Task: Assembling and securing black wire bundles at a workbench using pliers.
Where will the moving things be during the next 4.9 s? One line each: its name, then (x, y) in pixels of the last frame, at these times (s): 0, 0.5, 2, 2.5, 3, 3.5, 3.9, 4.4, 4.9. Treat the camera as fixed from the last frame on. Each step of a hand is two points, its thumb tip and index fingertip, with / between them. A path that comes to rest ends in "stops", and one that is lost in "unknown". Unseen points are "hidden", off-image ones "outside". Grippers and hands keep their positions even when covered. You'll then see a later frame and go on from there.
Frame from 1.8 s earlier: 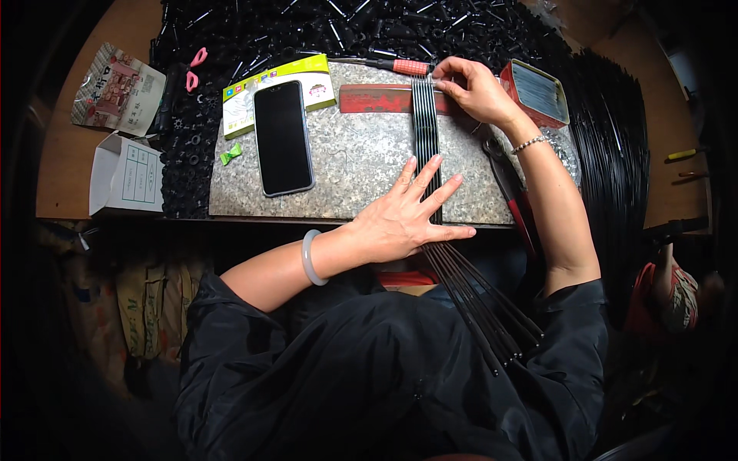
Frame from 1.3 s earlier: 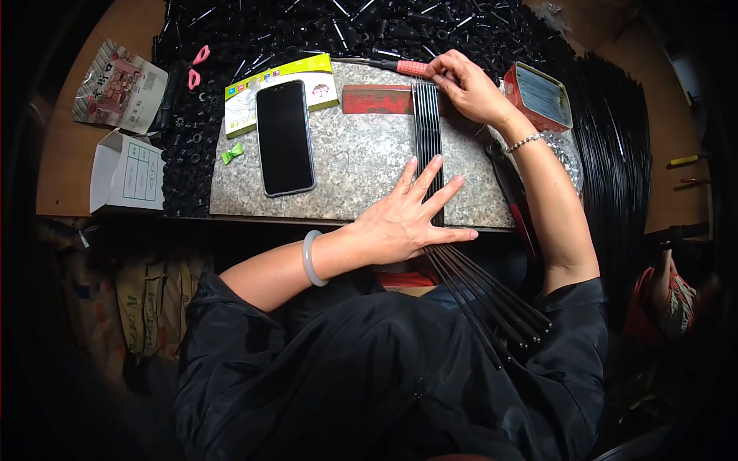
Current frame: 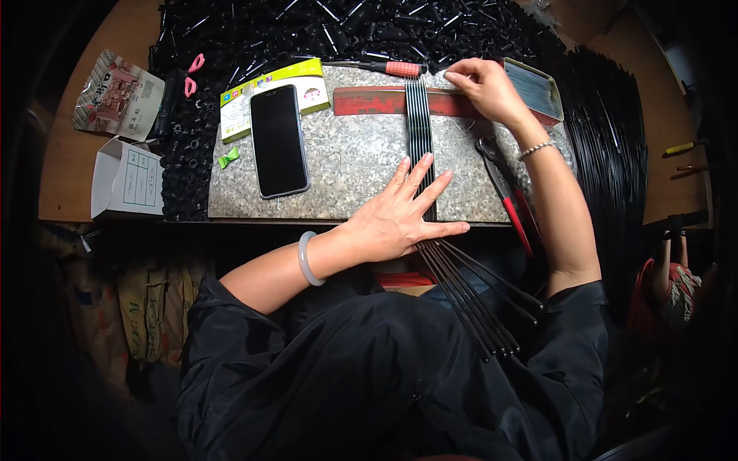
bundle of black umbrella ribs: (430, 225) hidden hidden hidden (429, 219) (447, 196) (461, 206) (457, 209) (455, 207)
thin silver tie wire: (438, 74) (421, 78) (421, 79) (420, 79) hidden hidden hidden hidden hidden
thin silver tie wire: hidden hidden hidden hidden hidden hidden (543, 275) (532, 280) (521, 291)
right hand: (449, 77)/(449, 75) (429, 78)/(429, 78) (427, 80)/(425, 79) (426, 74)/(424, 76) (524, 86)/(526, 83) (567, 87)/(568, 83) (554, 285)/(571, 278) (550, 284)/(558, 282) (542, 291)/(546, 287)

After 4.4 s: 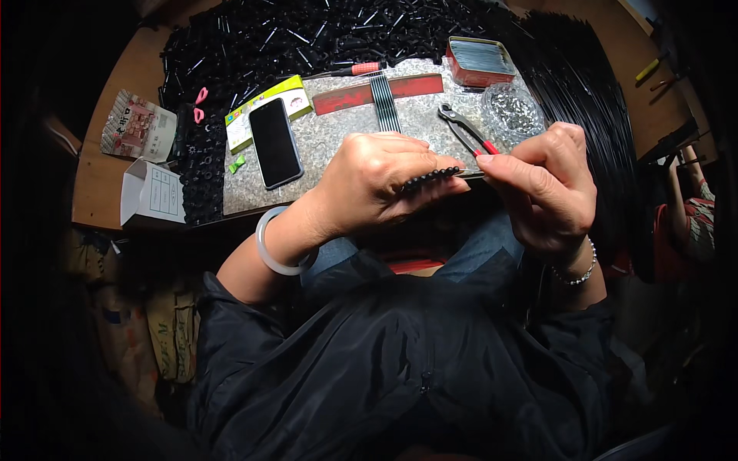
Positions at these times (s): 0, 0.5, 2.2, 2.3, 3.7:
bundle of black umbrella ribs: (395, 138) (394, 138) (414, 183) (418, 181) (426, 251)
left hand: (444, 189)/(449, 168) (442, 198)/(443, 171) (398, 175)/(409, 120) (403, 174)/(410, 121) (430, 245)/(478, 168)
right hand: (494, 177)/(489, 161) (487, 183)/(475, 166) (412, 205)/(420, 190) (431, 196)/(437, 193) (431, 260)/(394, 237)

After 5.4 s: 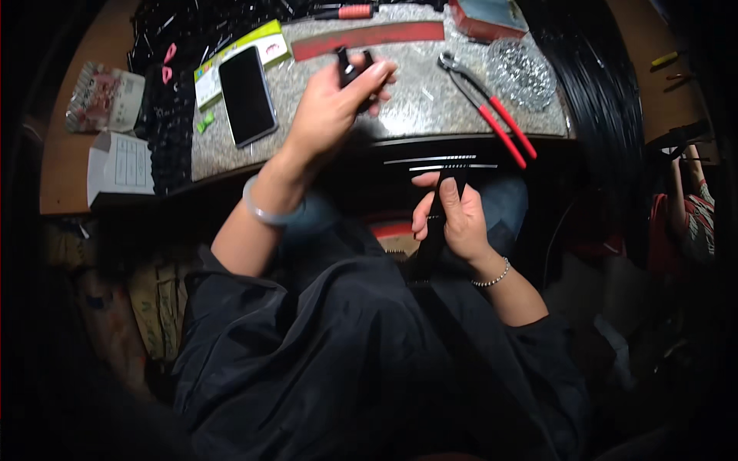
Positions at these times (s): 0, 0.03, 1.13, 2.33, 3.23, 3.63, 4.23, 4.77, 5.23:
bundle of black umbrella ribs: (431, 248) (429, 251) (408, 295) (409, 294) (409, 295) (410, 296) (412, 294) stops
long black plastic umbrella runner: (347, 69) (335, 89) (341, 176) (338, 176) (339, 197) (350, 184) (357, 173) (353, 169) (341, 204)
short black plastic umbrella notch: (367, 62) (356, 80) (375, 173) (386, 167) (394, 168) (401, 170) (402, 164) stops
thin silver tie wire: (453, 167) (452, 169) (415, 184) (416, 183) (424, 180) (423, 184) (423, 176) stops
thin silver tie wire: (436, 158) (433, 160) (418, 172) (419, 171) (424, 169) (425, 174) (419, 169) (413, 168) (412, 168)
left hand: (382, 62)/(390, 66) (369, 82)/(379, 87) (369, 170)/(388, 170) (383, 173)/(394, 164) (384, 202)/(391, 165) (399, 196)/(403, 166) (396, 188)/(402, 178) (392, 182)/(394, 169) (387, 200)/(376, 175)
right hand: (449, 178)/(418, 184) (447, 181)/(418, 183) (408, 208)/(391, 208) (408, 208)/(391, 208) (408, 206)/(392, 201) (422, 205)/(394, 215) (427, 193)/(389, 215) (425, 190)/(397, 237) (425, 186)/(397, 233)

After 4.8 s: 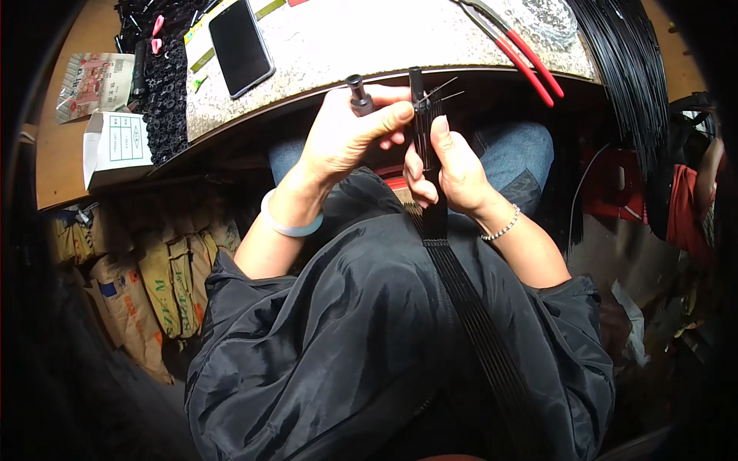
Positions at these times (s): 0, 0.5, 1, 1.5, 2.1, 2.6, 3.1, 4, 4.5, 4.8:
bundle of black umbrella ribs: (435, 236) (434, 235) (432, 236) (433, 235) (435, 234) (434, 232) (431, 225) (427, 100) (401, 100) (397, 103)
long black plastic umbrella runner: (360, 97) (346, 130) (411, 54) (412, 58) (412, 59) (424, 61) (439, 59) outside outside (403, 0)
thin silver tie wire: (441, 99) (442, 100) (442, 102) (445, 102) (449, 102) (453, 100) hidden hidden (464, 67) hidden
left hand: (405, 107)/(407, 97) (400, 123)/(386, 94) (401, 41)/(423, 43) (408, 47)/(430, 47) (422, 79)/(439, 80) (437, 130)/(443, 78) (435, 114)/(449, 75) (367, 22)/(422, 23) (424, 46)/(414, 30) (403, 52)/(399, 30)

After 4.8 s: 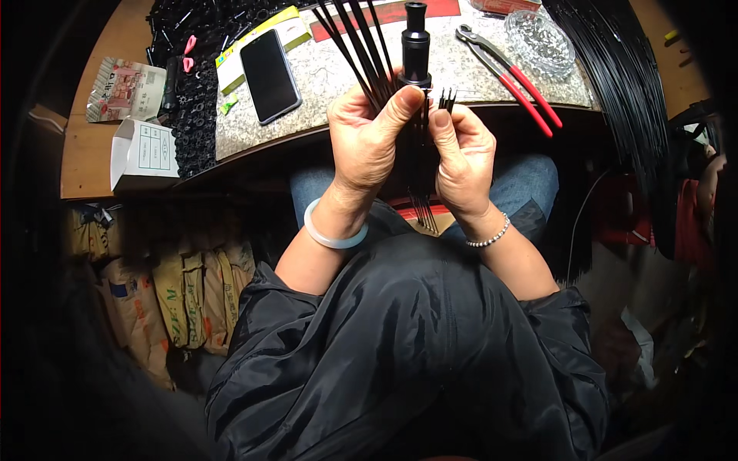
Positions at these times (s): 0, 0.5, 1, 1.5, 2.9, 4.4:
bundle of black umbrella ribs: (409, 138) (413, 138) (414, 142) (416, 146) (406, 143) (364, 123)
long black plastic umbrella runner: (415, 47) (417, 46) (412, 48) (417, 52) (395, 62) (356, 54)
left hand: (415, 94)/(412, 73) (416, 90)/(418, 72) (416, 85)/(401, 60) (424, 96)/(411, 67) (393, 106)/(407, 73) (413, 86)/(411, 53)
right hand: (433, 115)/(424, 114) (423, 106)/(414, 106) (425, 113)/(422, 106) (427, 110)/(418, 105) (420, 112)/(413, 111) (400, 108)/(408, 92)

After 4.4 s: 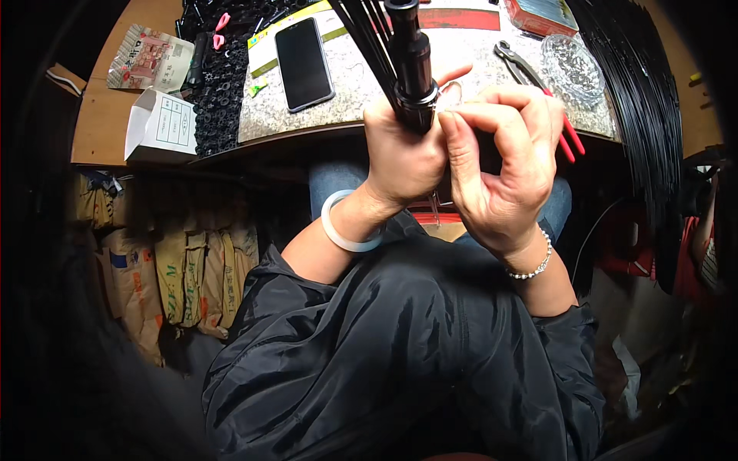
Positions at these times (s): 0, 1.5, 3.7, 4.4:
bundle of black umbrella ribs: (409, 127) (373, 101) (372, 123) (380, 124)
red-handled pliers: (534, 88) (534, 89) (469, 175) (483, 166)
long black plastic umbrella runner: (411, 58) (361, 56) (368, 60) (381, 72)
thin silver tie wire: (438, 106) (409, 102) (402, 109) (408, 119)
left hand: (463, 99)/(464, 66) (421, 84)/(429, 62) (437, 115)/(441, 77) (430, 112)/(445, 78)
right hand: (449, 119)/(461, 105) (548, 117)/(562, 112) (508, 277)/(486, 222) (523, 211)/(516, 208)

